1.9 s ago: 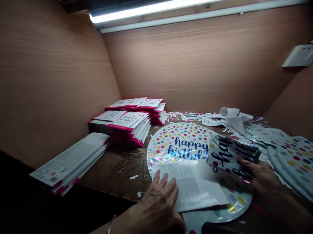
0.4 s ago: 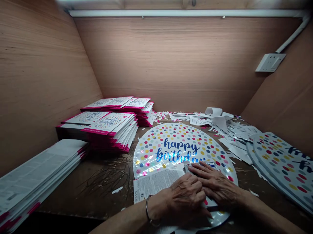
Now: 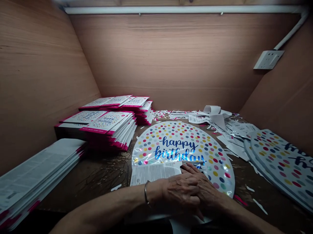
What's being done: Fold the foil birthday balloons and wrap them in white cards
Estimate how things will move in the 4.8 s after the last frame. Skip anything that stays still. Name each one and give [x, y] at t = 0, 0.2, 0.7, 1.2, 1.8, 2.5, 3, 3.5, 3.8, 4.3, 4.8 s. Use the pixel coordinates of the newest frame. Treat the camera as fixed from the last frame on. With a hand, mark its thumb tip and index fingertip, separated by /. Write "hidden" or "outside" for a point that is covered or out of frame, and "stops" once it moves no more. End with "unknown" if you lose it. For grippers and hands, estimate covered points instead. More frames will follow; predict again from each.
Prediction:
white printed card sleeve with pink trim: [159, 185] [158, 177] [159, 185] [161, 184] [161, 182] [161, 183] [165, 183] [170, 180] [169, 180] [171, 182] [171, 182]
left hand: [203, 218]/[193, 204] [171, 178]/[170, 168] [153, 183]/[157, 163] [155, 186]/[157, 164] [187, 233]/[182, 181] [186, 232]/[182, 181] [180, 223]/[183, 186] [179, 208]/[172, 194] outside/[170, 215] [164, 230]/[170, 218] [165, 231]/[169, 223]
right hand: [182, 202]/[174, 178] [181, 180]/[172, 170] unknown

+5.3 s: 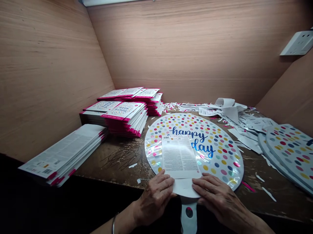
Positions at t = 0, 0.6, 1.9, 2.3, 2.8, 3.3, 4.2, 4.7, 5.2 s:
white printed card sleeve with pink trim: [179, 162] [179, 160] [170, 191] [164, 182] [161, 155] [157, 135] [128, 117] [121, 112] [120, 108]
left hand: [174, 194]/[178, 192] [170, 174]/[171, 179] [188, 151]/[185, 153] [177, 158]/[175, 157] [141, 117]/[144, 123] [158, 163]/[161, 152] unknown
right hand: [201, 200]/[192, 189] [193, 171]/[196, 175] [191, 159]/[193, 164] [183, 159]/[181, 166] unknown

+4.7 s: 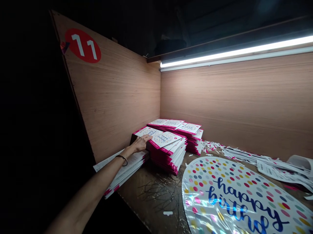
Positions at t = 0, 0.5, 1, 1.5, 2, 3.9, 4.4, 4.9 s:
polka-dot foil birthday balloon: [240, 207] [240, 207] [267, 225] [268, 226] [268, 221] outside outside outside
left hand: [150, 144]/[152, 139] [171, 153]/[173, 149] outside outside [223, 229]/outside unknown

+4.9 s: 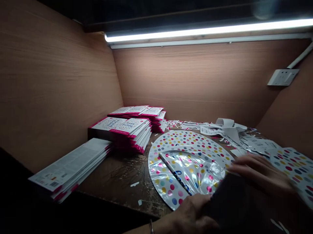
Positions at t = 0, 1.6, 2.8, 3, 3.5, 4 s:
polka-dot foil birthday balloon: [201, 182] [199, 177] [208, 181] [207, 184] [206, 184] hidden
left hand: [223, 228]/[222, 213] [191, 227]/[199, 194] outside/[202, 193] unknown
right hand: [240, 179]/[225, 170] [213, 223]/[193, 202] unknown

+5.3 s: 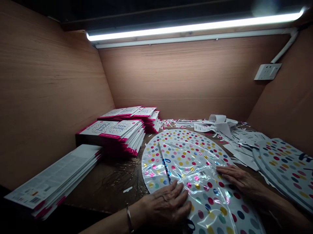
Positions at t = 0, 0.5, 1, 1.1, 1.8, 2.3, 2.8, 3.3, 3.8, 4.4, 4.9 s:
polka-dot foil birthday balloon: [203, 187] [200, 185] [197, 180] [198, 182] [218, 211] [197, 166] [199, 175] [186, 136] [187, 182] [185, 196] [184, 185]
left hand: [184, 216]/[189, 205] [182, 196]/[182, 198] [172, 172]/[176, 169] [177, 184]/[181, 177] [187, 211]/[197, 200] [179, 167]/[177, 179] [179, 171]/[177, 175] [168, 146]/[171, 145] [181, 188]/[179, 167] [158, 203]/[171, 186] [166, 191]/[169, 195]
right hand: [222, 175]/[214, 170] [227, 172]/[219, 170] [231, 178]/[224, 160] [235, 186]/[228, 164] unknown

